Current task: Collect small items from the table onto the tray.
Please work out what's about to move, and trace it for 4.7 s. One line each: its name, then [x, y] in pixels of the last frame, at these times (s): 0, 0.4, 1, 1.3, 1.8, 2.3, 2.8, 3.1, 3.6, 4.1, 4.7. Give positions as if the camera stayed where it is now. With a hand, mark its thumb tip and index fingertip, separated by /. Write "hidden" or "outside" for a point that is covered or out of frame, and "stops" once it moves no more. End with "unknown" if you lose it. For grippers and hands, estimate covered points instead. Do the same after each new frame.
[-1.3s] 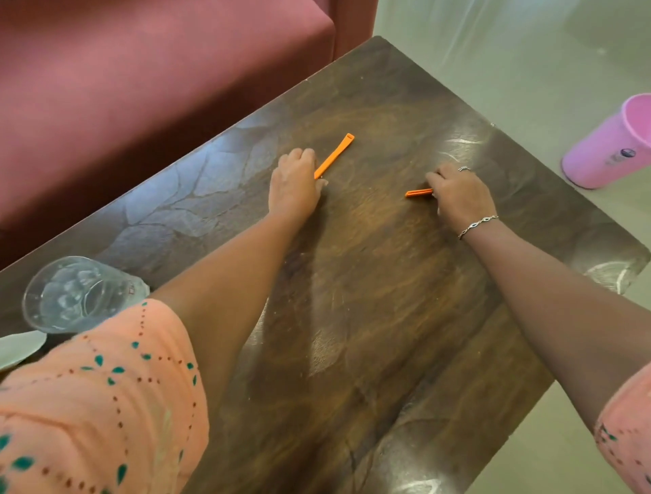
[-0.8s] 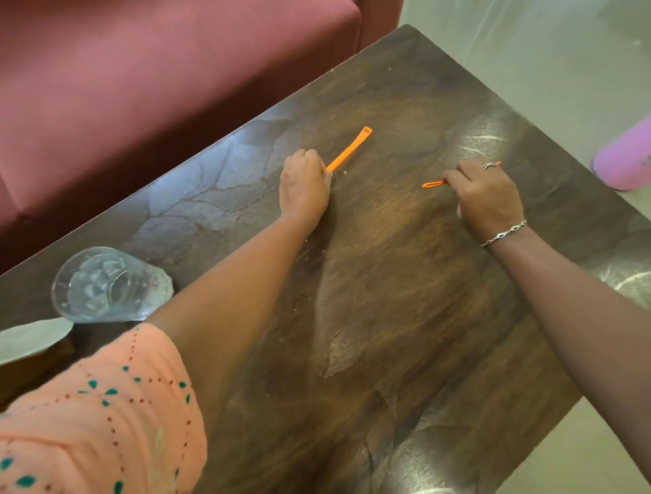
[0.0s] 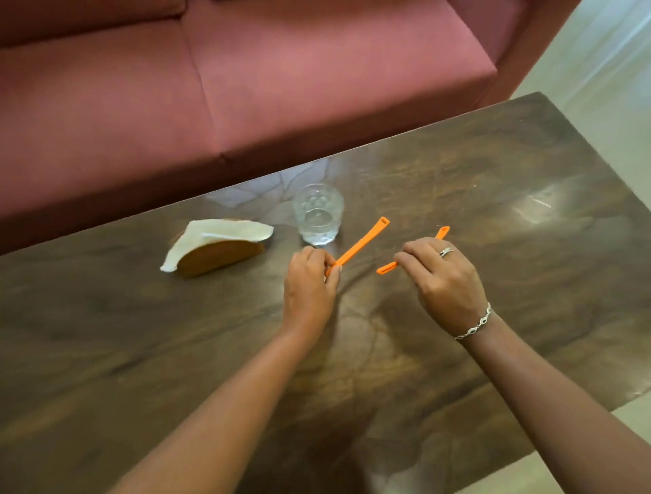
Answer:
orange plastic bag clip: [356, 247] [168, 299] outside outside outside outside stops
orange plastic bag clip: [415, 253] [254, 286] [10, 346] outside outside outside outside outside outside outside outside
left hand: [334, 265]/[332, 268] [165, 321]/[159, 327] outside outside outside outside outside outside outside outside outside
right hand: [413, 250]/[406, 257] [233, 283]/[234, 292] outside outside outside outside outside outside outside outside outside

